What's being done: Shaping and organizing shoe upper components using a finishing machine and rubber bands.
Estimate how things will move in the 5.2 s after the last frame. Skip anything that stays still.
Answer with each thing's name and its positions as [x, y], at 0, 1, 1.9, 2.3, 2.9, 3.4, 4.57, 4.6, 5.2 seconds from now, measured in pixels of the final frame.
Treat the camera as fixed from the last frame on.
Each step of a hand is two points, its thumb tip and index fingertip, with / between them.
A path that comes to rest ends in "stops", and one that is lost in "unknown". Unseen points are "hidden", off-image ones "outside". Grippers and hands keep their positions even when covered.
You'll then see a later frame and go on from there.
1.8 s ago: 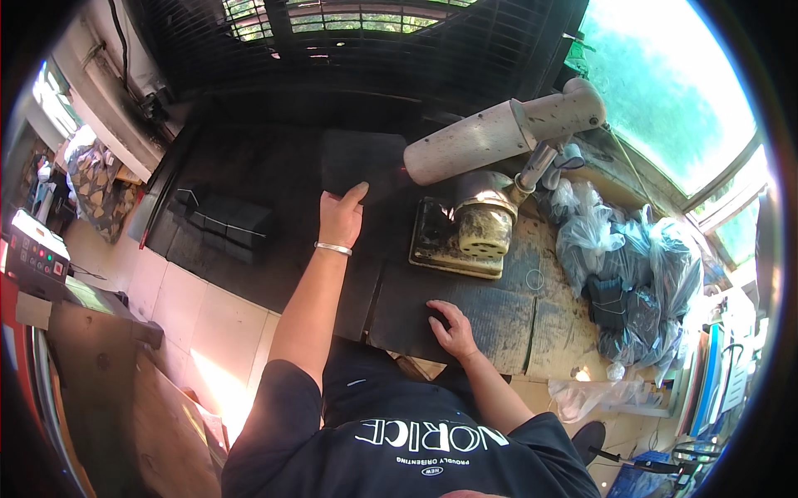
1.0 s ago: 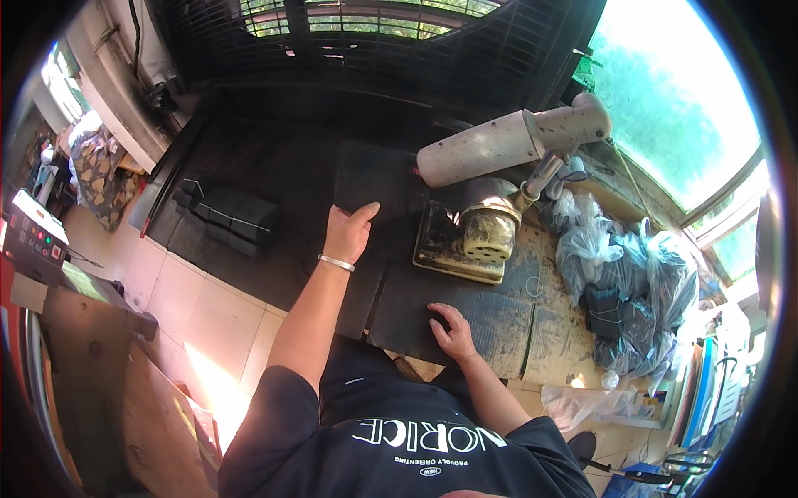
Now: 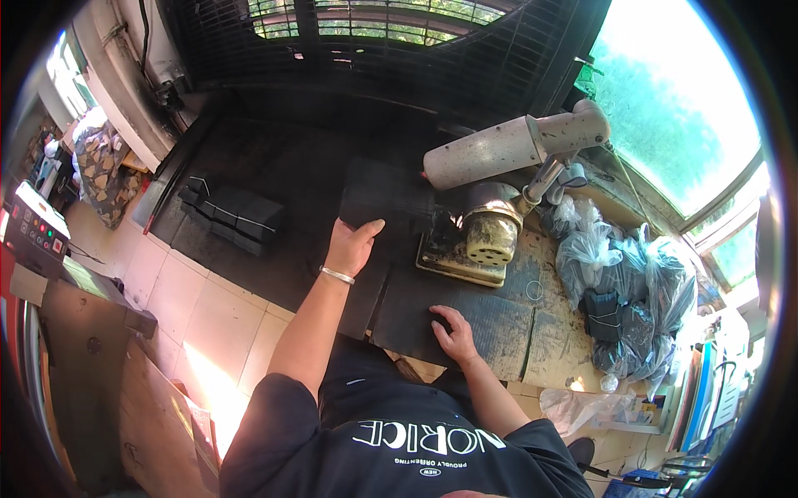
stack of black shoe upper pieces: [380, 197] [391, 165] [394, 185] [396, 194] [394, 173] [399, 170] [401, 192] [399, 191] [404, 169]
left hand: [379, 226]/[371, 197] [392, 190]/[389, 168] [395, 215]/[388, 190] [395, 224]/[389, 198] [398, 196]/[395, 182] [404, 195]/[402, 189] [400, 216]/[401, 208] [399, 215]/[401, 207] [410, 187]/[414, 180]

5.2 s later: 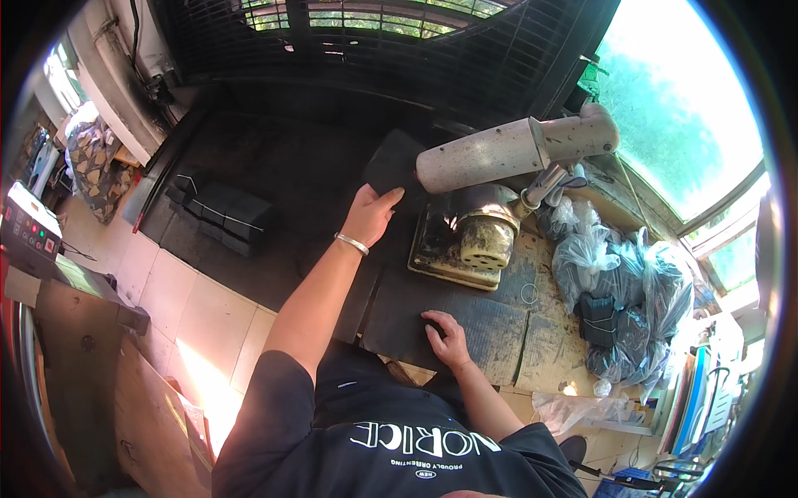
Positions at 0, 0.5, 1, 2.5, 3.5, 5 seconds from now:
stack of black shoe upper pieces: [395, 168] [397, 178] [395, 193] [400, 178] [396, 195] [417, 205]
left hand: [401, 188]/[406, 181] [401, 204]/[407, 195] [397, 215]/[397, 217] [406, 204]/[409, 186] [394, 217]/[399, 200] [413, 215]/[414, 202]

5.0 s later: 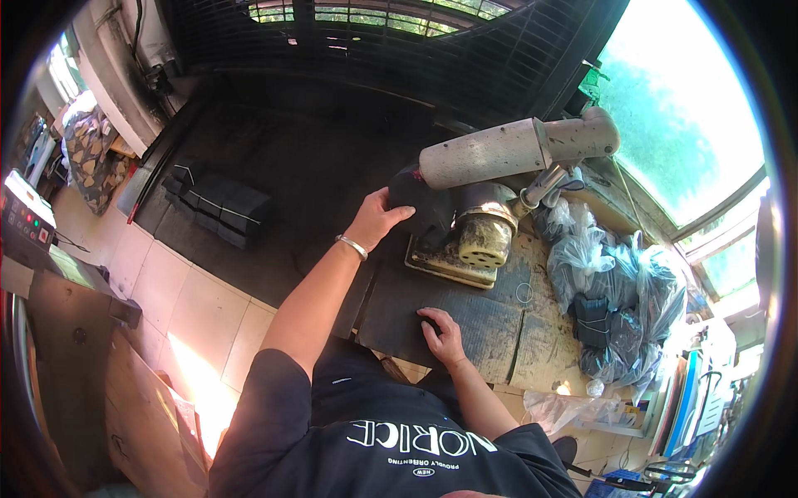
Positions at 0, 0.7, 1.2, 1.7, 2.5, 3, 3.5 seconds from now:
stack of black shoe upper pieces: [418, 202] [401, 176] [415, 199] [415, 201] [412, 199] [403, 189] [405, 192]
left hand: [413, 211]/[414, 198] [399, 195]/[398, 179] [407, 211]/[408, 194] [406, 214]/[408, 196] [402, 216]/[403, 194] [396, 212]/[397, 190] [396, 217]/[398, 195]

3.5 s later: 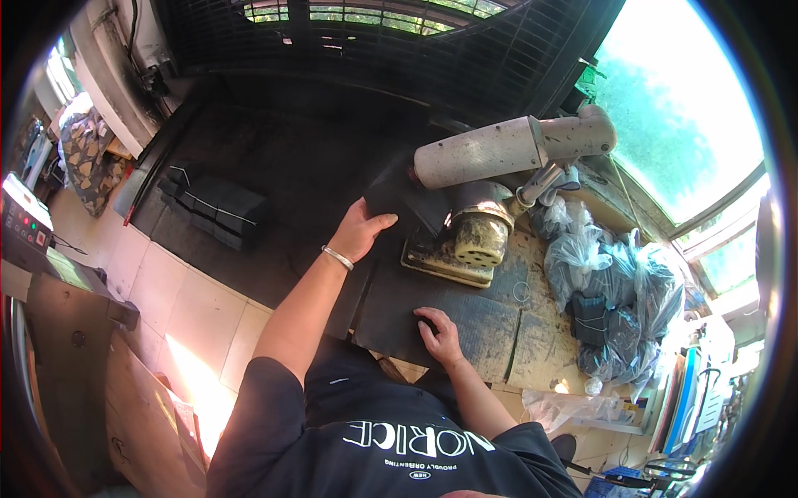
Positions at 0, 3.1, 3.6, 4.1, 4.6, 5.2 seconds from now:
stack of black shoe upper pieces: [400, 192] [401, 204] [399, 187] [411, 198] [415, 187] [415, 227]
left hand: [391, 217]/[393, 195] [387, 224]/[391, 207] [392, 209]/[397, 193] [400, 213]/[404, 198] [406, 198]/[409, 185] [401, 249]/[404, 211]

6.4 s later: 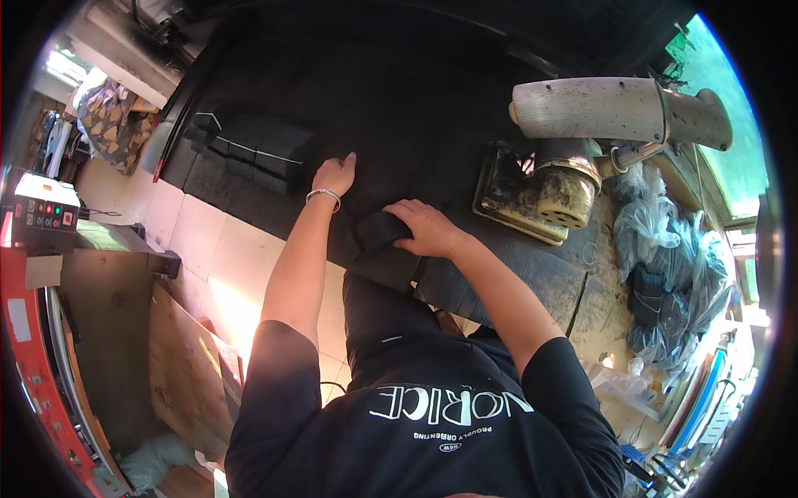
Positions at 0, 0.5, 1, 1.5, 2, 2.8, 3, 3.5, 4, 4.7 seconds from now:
stack of black shoe upper pieces: [382, 229] [386, 214] [430, 239] [534, 264] [535, 257] [540, 260] [540, 260] [543, 282] [537, 264] [531, 300]
white rubber band: [590, 252] [590, 252] [590, 252] [590, 252] [590, 252] [590, 252] [590, 252] [590, 252] [560, 254] [589, 287]
left hand: [354, 155]/[342, 166] [387, 235]/[366, 185] [418, 268]/[424, 200] [512, 281]/[537, 229] [516, 285]/[535, 228] [522, 282]/[538, 225] [515, 281]/[541, 219] [511, 300]/[538, 252] [527, 280]/[531, 252] [516, 316]/[519, 274]
right hand: [399, 245]/[386, 211] [402, 244]/[391, 187] [437, 268]/[439, 205] [528, 290]/[557, 241] [547, 265]/[565, 244] [532, 291]/[564, 240] [534, 289]/[568, 240] [547, 303]/[574, 260] [556, 261]/[555, 257] [598, 307]/[591, 281]

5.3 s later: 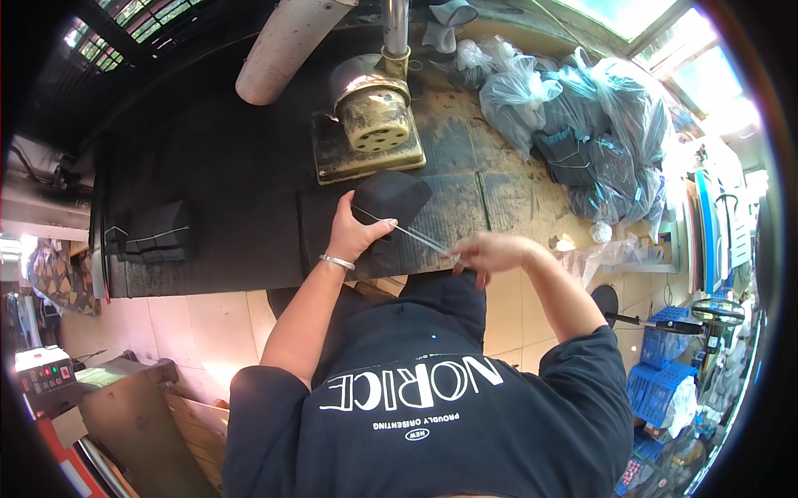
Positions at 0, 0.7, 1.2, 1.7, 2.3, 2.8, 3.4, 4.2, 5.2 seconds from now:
stack of black shoe upper pieces: [390, 202] [418, 225] [429, 255] [421, 228] [423, 227] [420, 229] [423, 224] [417, 227] [417, 228]
white rubber band: [411, 233] [396, 249] [421, 257] [415, 227] [410, 238] [408, 234] [413, 233] [407, 230] [405, 231]
left hand: [394, 225]/[359, 193] [409, 260]/[383, 205] [408, 283]/[419, 227] [416, 260]/[397, 203] [421, 257]/[400, 199] [420, 260]/[393, 201] [426, 257]/[406, 198] [412, 257]/[403, 195] [415, 260]/[393, 201]
right hand: [461, 266]/[439, 251] [447, 215]/[435, 197] [418, 251]/[416, 221] [434, 247]/[439, 235] [425, 266]/[429, 263] [434, 262]/[438, 257] [440, 257]/[435, 231] [442, 251]/[422, 193] [438, 251]/[423, 193]

